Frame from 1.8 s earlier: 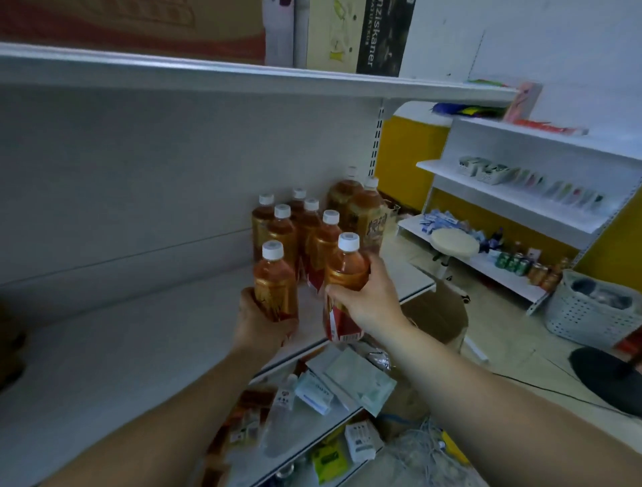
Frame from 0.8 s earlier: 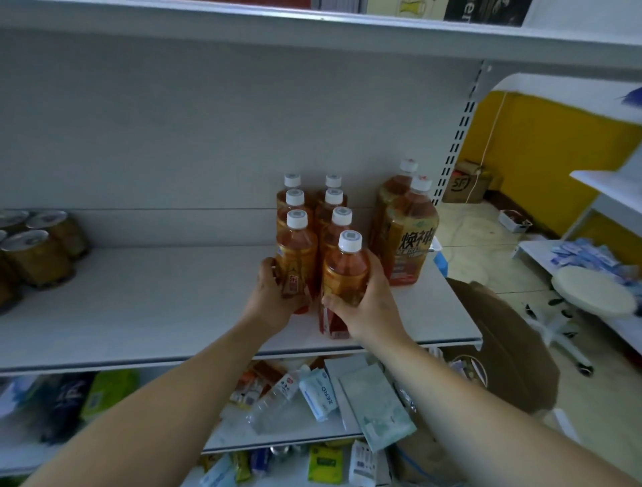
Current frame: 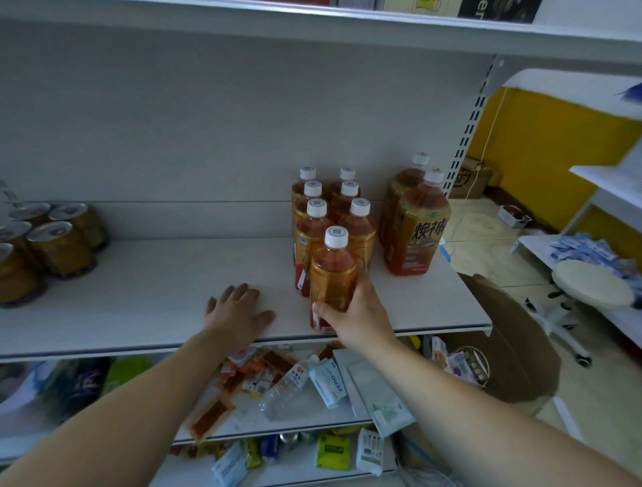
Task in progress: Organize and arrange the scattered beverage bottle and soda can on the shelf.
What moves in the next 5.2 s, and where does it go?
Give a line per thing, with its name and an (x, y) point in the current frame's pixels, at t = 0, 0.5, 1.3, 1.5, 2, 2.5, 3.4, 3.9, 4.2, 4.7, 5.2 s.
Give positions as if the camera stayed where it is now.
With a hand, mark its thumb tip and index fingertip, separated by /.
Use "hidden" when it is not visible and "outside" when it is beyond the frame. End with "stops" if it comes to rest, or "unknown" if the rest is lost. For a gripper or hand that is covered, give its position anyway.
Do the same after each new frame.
gold and red drink bottle: (332, 276) (358, 270) (360, 261) stops
left hand: (273, 305)/(257, 284) (254, 311)/(236, 283) (23, 303)/(15, 259) outside outside outside outside outside outside outside outside
right hand: (311, 303)/(345, 264) (338, 292)/(366, 262) (54, 232)/(122, 183) outside outside outside outside outside outside outside outside

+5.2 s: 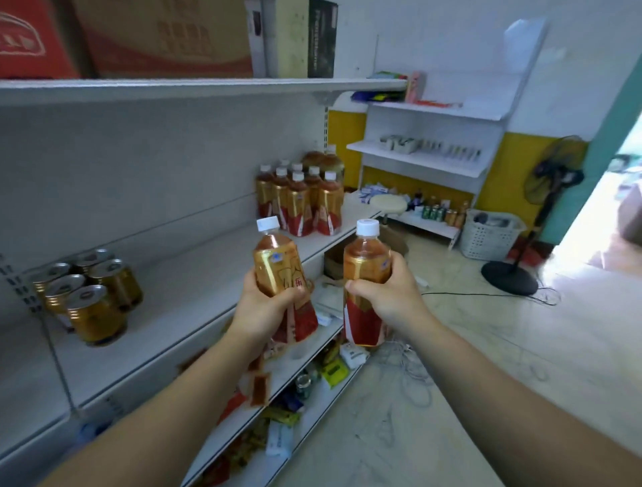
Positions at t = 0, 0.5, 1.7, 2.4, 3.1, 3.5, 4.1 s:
gold and red drink bottle: (329, 205) (329, 205) (329, 205) (329, 194) stops
gold and red drink bottle: (283, 281) (287, 218) (270, 222) (269, 217) (260, 198) (256, 198) (249, 197)
gold and red drink bottle: (366, 284) (335, 220) (309, 214) (312, 211) stops
left hand: (302, 287)/(271, 267) (301, 231)/(277, 214) (284, 242)/(253, 224) (281, 235)/(252, 219) (275, 217)/(249, 206) (270, 224)/(252, 215) (265, 220)/(241, 219)
right hand: (344, 281)/(369, 252) (321, 214)/(340, 198) (311, 232)/(322, 201) (309, 223)/(322, 186) (311, 219)/(329, 187) (310, 220)/(327, 186) (309, 220)/(324, 189)

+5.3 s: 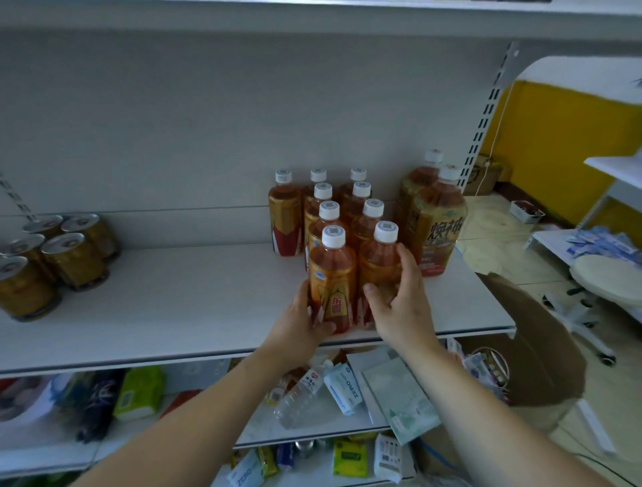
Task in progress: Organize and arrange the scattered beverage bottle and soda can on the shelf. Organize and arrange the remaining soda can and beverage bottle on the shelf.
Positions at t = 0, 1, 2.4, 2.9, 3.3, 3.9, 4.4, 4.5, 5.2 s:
gold and red drink bottle: (381, 271) hidden hidden hidden hidden (297, 272) (297, 272) (297, 272) hidden
gold and red drink bottle: (332, 279) hidden hidden hidden hidden (313, 281) (313, 281) (313, 281) hidden
gold soda can: hidden outside outside outside outside outside (3, 309) (9, 307) (44, 281)
gold soda can: hidden outside outside outside outside outside (88, 296) (88, 293) (93, 264)
left hand: (334, 323)/(321, 280) outside outside outside outside outside (25, 336)/(11, 276) (27, 338)/(9, 279) (59, 306)/(16, 268)
right hand: (366, 284)/(395, 242) outside outside outside outside outside/(31, 313) (80, 307)/(127, 271) (77, 304)/(123, 270) (84, 283)/(106, 255)

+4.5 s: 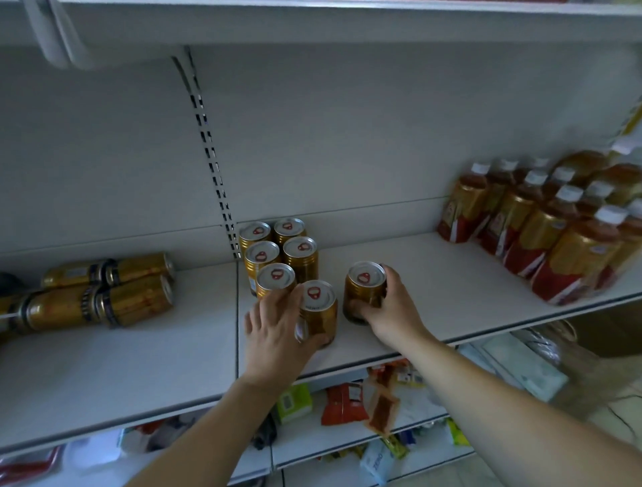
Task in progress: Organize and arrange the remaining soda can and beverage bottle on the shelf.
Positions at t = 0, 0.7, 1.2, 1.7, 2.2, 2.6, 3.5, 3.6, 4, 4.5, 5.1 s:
gold soda can: (317, 311) (313, 285) stops
gold soda can: (364, 291) (342, 265) (334, 249) (321, 235) stops
gold soda can: outside outside outside outside outside outside outside outside outside (43, 360) (82, 368)
gold soda can: (137, 299) (137, 299) (137, 299) (137, 299) (137, 299) (137, 299) (116, 303) (127, 302) (138, 307) (142, 340) (176, 356)
left hand: (326, 341)/(293, 286) (322, 308)/(282, 276) (325, 305)/(268, 275) (320, 306)/(256, 278) (320, 305)/(259, 276) (262, 290)/(217, 271) outside outside outside (13, 402)/outside (67, 411)/(55, 343)
right hand: (347, 304)/(369, 268) (330, 285)/(335, 256) (323, 267)/(334, 241) (313, 251)/(324, 226) (311, 253)/(328, 224) (300, 230)/(309, 194) (96, 327)/(108, 284) (118, 322)/(122, 282) (123, 334)/(127, 286) (92, 357)/(138, 291) (118, 373)/(176, 322)

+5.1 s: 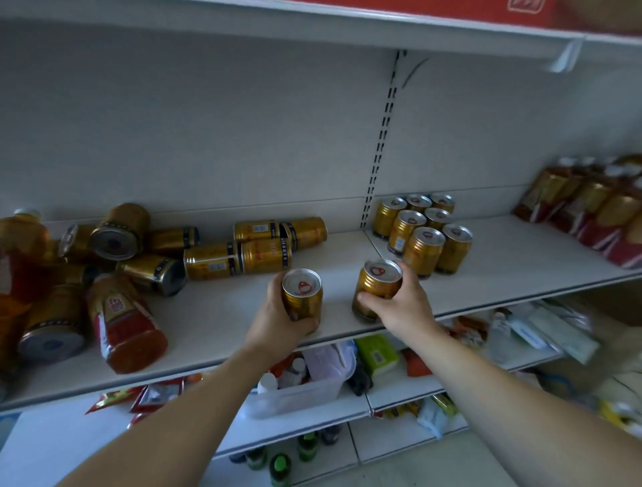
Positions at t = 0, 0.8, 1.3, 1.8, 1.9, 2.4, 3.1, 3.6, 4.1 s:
gold soda can: (302, 297) (456, 278) (465, 271) (494, 247) (495, 247) (470, 231) (464, 225) (462, 218) (462, 218)
gold soda can: (376, 289) (500, 271) (485, 250) (488, 234) (489, 233) (473, 229) (453, 212) (463, 207) (463, 201)
left hand: (318, 322)/(295, 274) (477, 298)/(444, 258) (482, 291)/(450, 255) (501, 272)/(491, 236) (502, 264)/(486, 235) (470, 235)/(455, 208) (464, 218)/(442, 201) (467, 211)/(433, 194) (382, 246)/(345, 226)
right hand: (358, 293)/(387, 260) (498, 275)/(510, 248) (484, 260)/(494, 233) (493, 246)/(494, 211) (496, 244)/(494, 211) (481, 239)/(480, 207) (457, 223)/(459, 193) (465, 204)/(462, 183) (399, 214)/(388, 185)

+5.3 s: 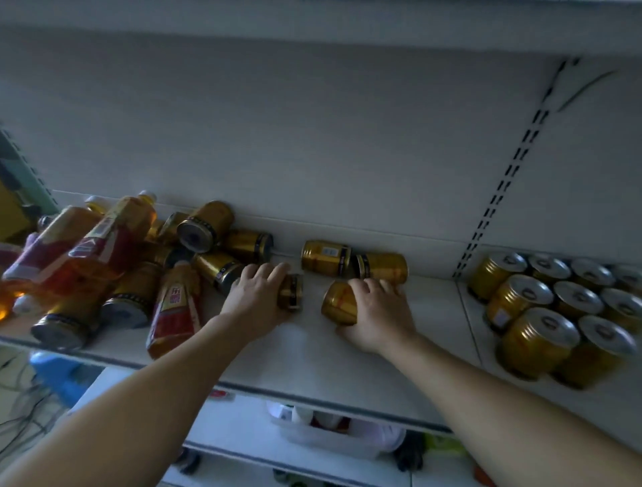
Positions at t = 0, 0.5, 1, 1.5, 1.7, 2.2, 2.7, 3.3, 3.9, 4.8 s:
gold soda can: (283, 292) (300, 321) (316, 319) (324, 330) (337, 337) (474, 378) outside outside outside outside
gold soda can: (343, 303) (380, 335) (383, 332) (388, 341) (417, 364) (605, 437) outside outside outside outside
left hand: (294, 310)/(288, 260) (314, 333)/(291, 287) (320, 334)/(304, 293) (326, 347)/(309, 325) (342, 357)/(332, 315) (484, 400)/(462, 360) outside/(604, 380) outside/(638, 354) outside/(634, 316) (484, 392)/(433, 330)
right hand: (333, 323)/(348, 283) (354, 347)/(394, 314) (358, 341)/(395, 301) (365, 351)/(401, 309) (394, 368)/(438, 331) (565, 426)/(625, 400) outside outside outside (532, 320)/(528, 264)

